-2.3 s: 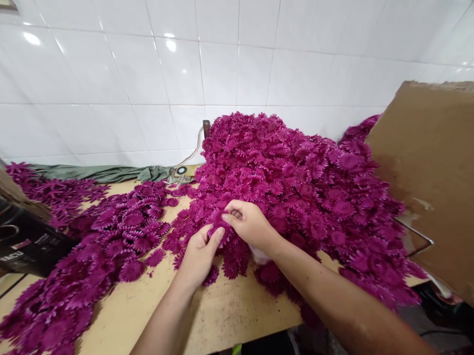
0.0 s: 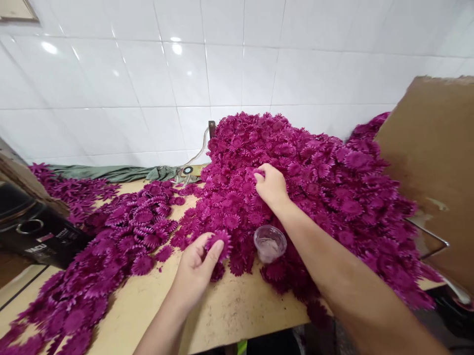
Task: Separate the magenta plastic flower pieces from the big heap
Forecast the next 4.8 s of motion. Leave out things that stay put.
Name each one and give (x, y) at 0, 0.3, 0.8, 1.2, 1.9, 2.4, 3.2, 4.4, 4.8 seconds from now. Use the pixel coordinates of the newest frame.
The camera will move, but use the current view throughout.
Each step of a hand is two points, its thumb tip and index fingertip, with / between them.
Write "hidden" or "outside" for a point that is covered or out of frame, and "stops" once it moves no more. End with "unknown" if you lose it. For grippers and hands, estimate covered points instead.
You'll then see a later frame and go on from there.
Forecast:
stack of magenta plastic flower pieces: (219, 244) (214, 229) (218, 230) (205, 218) (202, 229) (203, 227) (198, 205) (195, 215) (199, 214)
magenta plastic flower piece: hidden hidden hidden hidden hidden hidden hidden (246, 159) (254, 165)
left hand: (226, 235)/(224, 241) (224, 227)/(218, 237) (224, 230)/(218, 242) (213, 223)/(210, 228) (208, 230)/(205, 229) (209, 228)/(208, 224) (200, 204)/(199, 202) (195, 210)/(195, 217) (200, 211)/(202, 214)
right hand: (253, 179)/(249, 176) (227, 209)/(224, 205) (218, 215)/(219, 220) (213, 194)/(214, 198) (256, 184)/(250, 174) (236, 191)/(236, 177) (235, 187)/(235, 182) (244, 163)/(239, 167) (250, 174)/(254, 170)

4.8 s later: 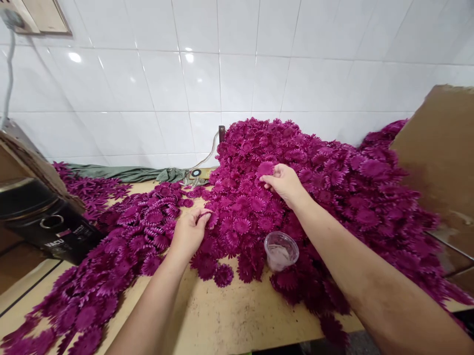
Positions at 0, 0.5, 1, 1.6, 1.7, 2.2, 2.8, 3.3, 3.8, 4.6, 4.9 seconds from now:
stack of magenta plastic flower pieces: (210, 218) (213, 215) (214, 221) (220, 221) (219, 219) (219, 225) (217, 221) (171, 220) (220, 227) (219, 226) (195, 213)
left hand: (211, 215)/(213, 218) (216, 206)/(215, 219) (222, 222)/(213, 227) (225, 223)/(218, 230) (224, 223)/(218, 230) (221, 224)/(215, 234) (222, 223)/(223, 220) (192, 220)/(185, 223) (230, 225)/(226, 233) (224, 221)/(218, 224) (194, 209)/(192, 211)
right hand: (261, 179)/(265, 176) (214, 214)/(216, 208) (255, 176)/(250, 172) (223, 213)/(228, 219) (225, 210)/(231, 219) (226, 216)/(226, 220) (216, 217)/(231, 223) (278, 174)/(284, 183) (225, 220)/(230, 220) (225, 228)/(237, 231) (241, 220)/(253, 229)

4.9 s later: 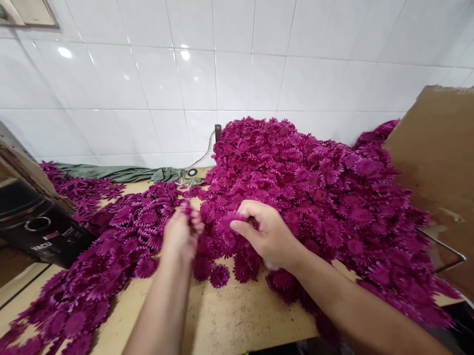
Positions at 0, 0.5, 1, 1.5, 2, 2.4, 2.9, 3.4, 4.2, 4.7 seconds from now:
stack of magenta plastic flower pieces: (189, 214) (217, 223) (216, 220) (173, 217) hidden hidden hidden hidden hidden hidden
magenta plastic flower piece: hidden hidden hidden (265, 196) (227, 219) (228, 219) (237, 218) (263, 194) hidden hidden
left hand: (188, 209)/(186, 212) (229, 225)/(224, 222) (220, 223)/(215, 231) (178, 212)/(178, 215) (222, 222)/(223, 220) (225, 223)/(227, 223) (215, 219)/(214, 219) (198, 214)/(199, 216) (221, 212)/(219, 215) (228, 215)/(223, 222)
right hand: (235, 220)/(247, 229) (224, 216)/(229, 214) (219, 222)/(224, 229) (259, 203)/(255, 207) (229, 210)/(247, 224) (226, 209)/(240, 223) (233, 216)/(243, 223) (251, 194)/(258, 203) (228, 207)/(232, 208) (231, 198)/(231, 205)

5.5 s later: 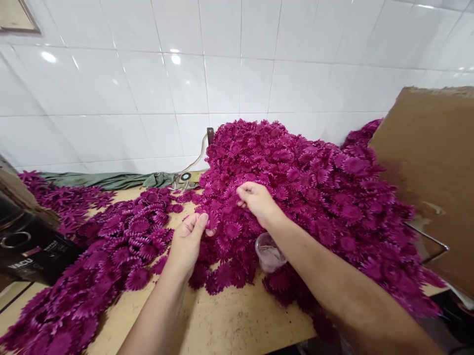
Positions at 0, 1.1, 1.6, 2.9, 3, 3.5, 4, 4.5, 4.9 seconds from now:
left hand: (211, 215)/(210, 230) (219, 210)/(212, 229) (208, 215)/(199, 225) (202, 204)/(205, 206) (208, 207)/(210, 208) (231, 209)/(225, 213) (219, 207)/(208, 219) (191, 201)/(186, 220) (192, 220)/(194, 210)
right hand: (237, 192)/(239, 196) (214, 226)/(218, 225) (257, 181)/(257, 183) (229, 198)/(236, 195) (227, 198)/(235, 196) (213, 202)/(226, 206) (212, 210)/(220, 200) (242, 190)/(246, 190) (260, 197)/(251, 194)

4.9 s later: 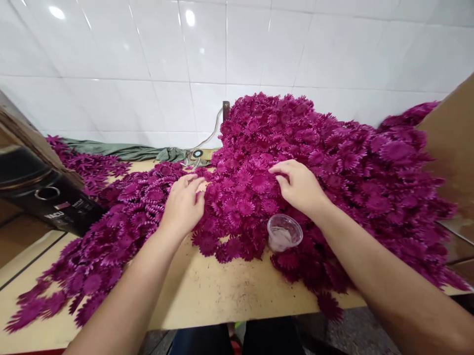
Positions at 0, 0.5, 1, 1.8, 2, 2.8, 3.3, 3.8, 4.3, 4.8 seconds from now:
small bunch of magenta plastic flower pieces: hidden (206, 240) (206, 220) (216, 207) (194, 210) (227, 203) (202, 200) (222, 202) (194, 203) (218, 202)
left hand: (206, 193)/(208, 184) (205, 243)/(209, 231) (211, 223)/(209, 219) (219, 205)/(209, 227) (208, 205)/(198, 226) (234, 213)/(226, 197) (211, 202)/(207, 200) (228, 208)/(223, 196) (199, 200)/(194, 195) (223, 208)/(221, 196)
right hand: (279, 177)/(269, 173) (251, 225)/(246, 229) (218, 228)/(218, 219) (218, 205)/(220, 199) (255, 171)/(256, 168) (223, 196)/(228, 198) (227, 197)/(232, 194) (219, 196)/(230, 193) (225, 187)/(236, 187) (215, 192)/(228, 190)

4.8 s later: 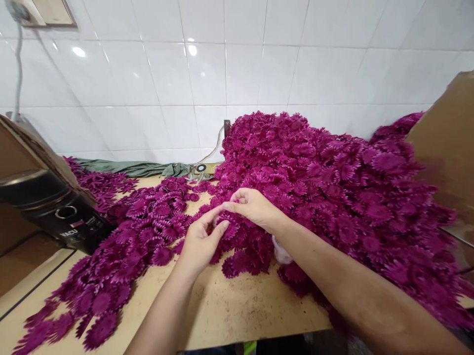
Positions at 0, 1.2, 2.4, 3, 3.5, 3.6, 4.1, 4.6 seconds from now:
small bunch of magenta plastic flower pieces: (223, 216) (217, 217) (209, 220) (203, 229) (212, 208) (197, 214) (210, 211) (212, 210)
left hand: (228, 222)/(226, 210) (221, 216)/(218, 222) (221, 221)/(212, 223) (204, 227)/(202, 220) (217, 209)/(209, 214) (206, 207)/(196, 214) (220, 213)/(214, 216) (216, 207)/(216, 217)
right hand: (220, 206)/(232, 204) (217, 213)/(216, 217) (223, 198)/(222, 201) (233, 193)/(239, 196) (214, 203)/(233, 214) (223, 195)/(240, 207) (214, 212)/(215, 211) (213, 217)/(218, 218)

